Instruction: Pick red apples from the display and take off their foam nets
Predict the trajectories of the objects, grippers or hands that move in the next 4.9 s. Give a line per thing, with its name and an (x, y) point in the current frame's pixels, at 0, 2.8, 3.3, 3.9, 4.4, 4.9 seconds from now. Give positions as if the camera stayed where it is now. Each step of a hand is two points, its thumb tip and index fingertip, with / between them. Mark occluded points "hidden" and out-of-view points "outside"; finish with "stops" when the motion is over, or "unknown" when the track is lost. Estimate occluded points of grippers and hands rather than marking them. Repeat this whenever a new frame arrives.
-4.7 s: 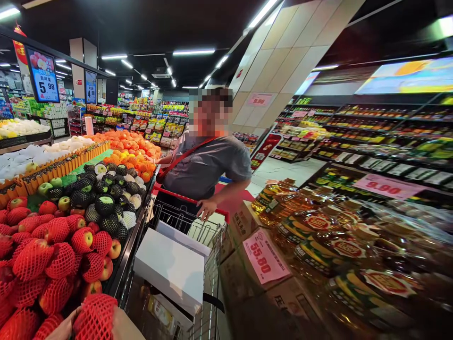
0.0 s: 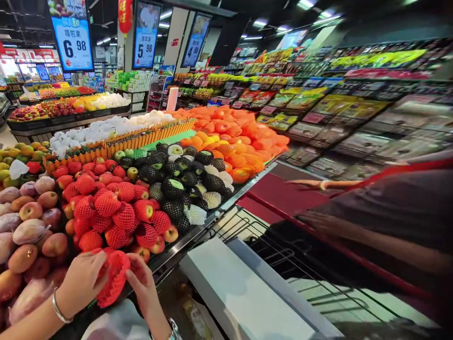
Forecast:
red apple in red foam net: (113, 271) (144, 213) (145, 215) (105, 261) stops
red apple in red foam net: hidden (178, 232) (197, 251) (180, 263) (147, 274) (121, 277)
left hand: (108, 264)/(106, 266) (168, 227)/(175, 218) (169, 225)/(171, 218) (162, 258)/(160, 244) (138, 273)/(134, 256) (107, 277)/(112, 260)
right hand: (123, 269)/(120, 256) (167, 234)/(169, 229) (191, 251)/(202, 242) (179, 278)/(184, 246) (134, 277)/(132, 256) unknown

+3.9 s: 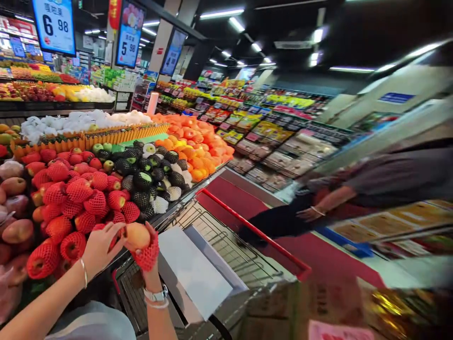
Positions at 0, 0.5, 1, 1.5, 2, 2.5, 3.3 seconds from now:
red apple in red foam net: (139, 239) (108, 250) (83, 255) (65, 257) (56, 259) (63, 256) (105, 188)
empty red foam net: hidden hidden (73, 297) (60, 301) (48, 300) (73, 295) (23, 273)
left hand: (124, 234)/(124, 225) (102, 248)/(100, 236) (70, 253)/(79, 241) (49, 258)/(69, 244) (48, 258)/(56, 243) (50, 254)/(67, 247) outside/(8, 249)
right hand: (136, 250)/(144, 226) (98, 253)/(98, 235) unknown

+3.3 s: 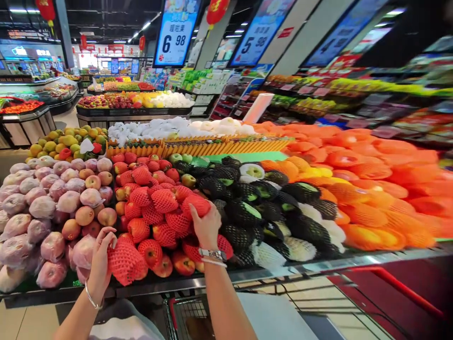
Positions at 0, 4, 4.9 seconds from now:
yellow-red apple in red foam net: hidden (145, 270) (118, 253)
left hand: (115, 233)/(112, 233) (138, 280)/(142, 246) (102, 245)/(107, 239)

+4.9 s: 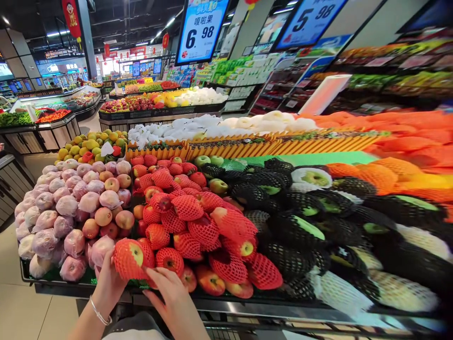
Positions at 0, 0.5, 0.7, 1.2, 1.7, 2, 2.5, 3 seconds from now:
yellow-red apple in red foam net: (133, 258) (146, 272) (146, 276) (156, 263) (187, 167) (182, 173) (185, 177) (185, 177)
left hand: (117, 247)/(123, 242) (136, 266)/(135, 262) (135, 262)/(140, 262) (145, 260)/(140, 247) (105, 155)/(103, 150) (97, 152)/(93, 152) (121, 149)/(122, 148) (109, 135)/(110, 144)
right hand: (148, 289)/(145, 269) (137, 297)/(135, 283) (150, 294)/(151, 270) (164, 308)/(176, 256) (177, 175)/(192, 163) (173, 172)/(182, 165) (178, 170)/(185, 171) (181, 158)/(185, 156)

